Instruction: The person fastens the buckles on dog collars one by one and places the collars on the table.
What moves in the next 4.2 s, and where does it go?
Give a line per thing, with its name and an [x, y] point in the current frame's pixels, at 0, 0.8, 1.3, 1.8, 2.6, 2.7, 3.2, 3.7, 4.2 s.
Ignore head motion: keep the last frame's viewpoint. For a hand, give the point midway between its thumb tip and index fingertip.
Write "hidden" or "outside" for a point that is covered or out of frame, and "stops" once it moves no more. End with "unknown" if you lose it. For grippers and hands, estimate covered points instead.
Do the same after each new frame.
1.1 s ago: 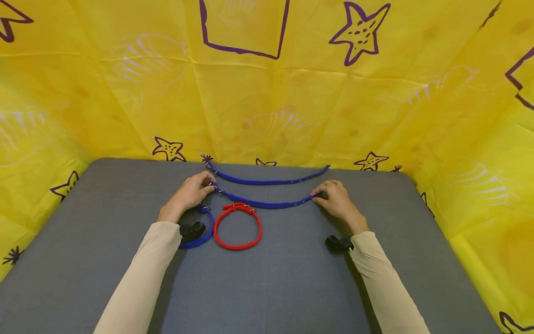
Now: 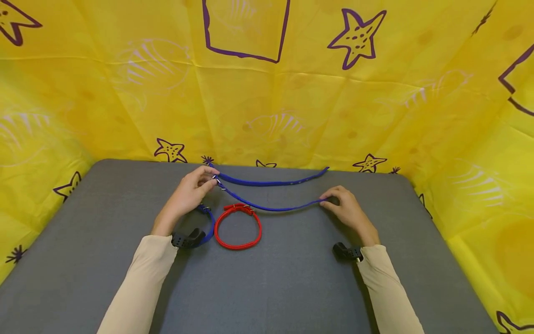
blue dog collar: [266, 209] [273, 233] [274, 241] [273, 246] [272, 254] stops
left hand: [213, 178] [223, 191] [231, 198] [234, 205] [238, 215] [238, 216] [242, 216] [250, 214] [256, 213]
right hand: [319, 203] [323, 216] [324, 216] [320, 211] [315, 207] [314, 208] [308, 213] [300, 217] [294, 220]

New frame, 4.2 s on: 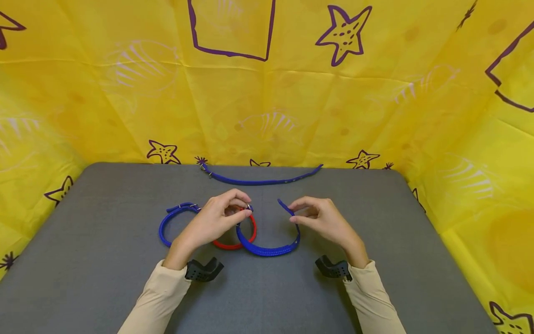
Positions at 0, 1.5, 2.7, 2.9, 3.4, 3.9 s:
left hand: [248, 211] [254, 217] [260, 220] [258, 222] stops
right hand: [287, 217] [272, 225] [267, 226] stops

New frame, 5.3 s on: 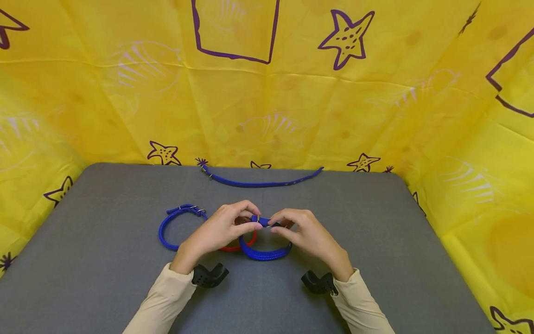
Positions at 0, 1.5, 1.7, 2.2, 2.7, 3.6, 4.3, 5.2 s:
left hand: [258, 224] [254, 220] [258, 222] [250, 219] [247, 218] [250, 223] [258, 227] [250, 224]

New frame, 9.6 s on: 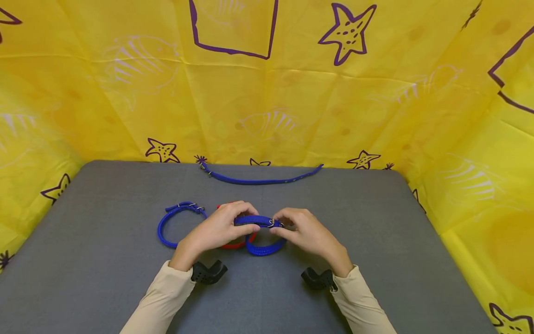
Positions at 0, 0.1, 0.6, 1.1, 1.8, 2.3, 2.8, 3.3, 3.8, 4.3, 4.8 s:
blue dog collar: [264, 250] [265, 250] [267, 250] [267, 250] [266, 247] [264, 248] [263, 256] [264, 255] [256, 249] stops
left hand: [256, 228] [256, 228] [255, 226] [258, 231] [262, 231] [262, 232] [262, 232] [267, 231] [265, 222] stops
right hand: [268, 230] [269, 229] [271, 229] [270, 231] [271, 227] [270, 225] [271, 224] [269, 221] [274, 213] [275, 217] [273, 221]

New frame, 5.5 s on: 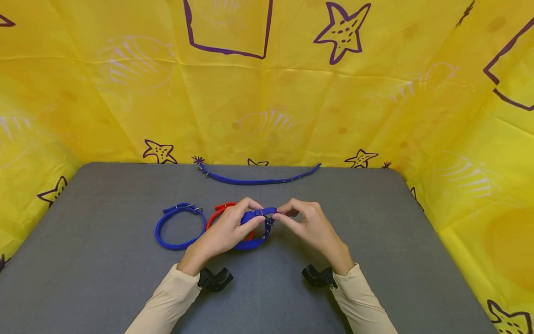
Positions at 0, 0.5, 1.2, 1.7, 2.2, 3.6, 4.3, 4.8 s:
blue dog collar: [249, 245] [250, 243] [251, 240] [255, 239] [266, 244] [278, 241] stops
left hand: [260, 219] [259, 216] [259, 212] [255, 206] [256, 206] [256, 215] [254, 221] [256, 222]
right hand: [272, 219] [268, 218] [266, 219] [266, 215] [269, 211] [284, 206] [289, 210] [289, 212]

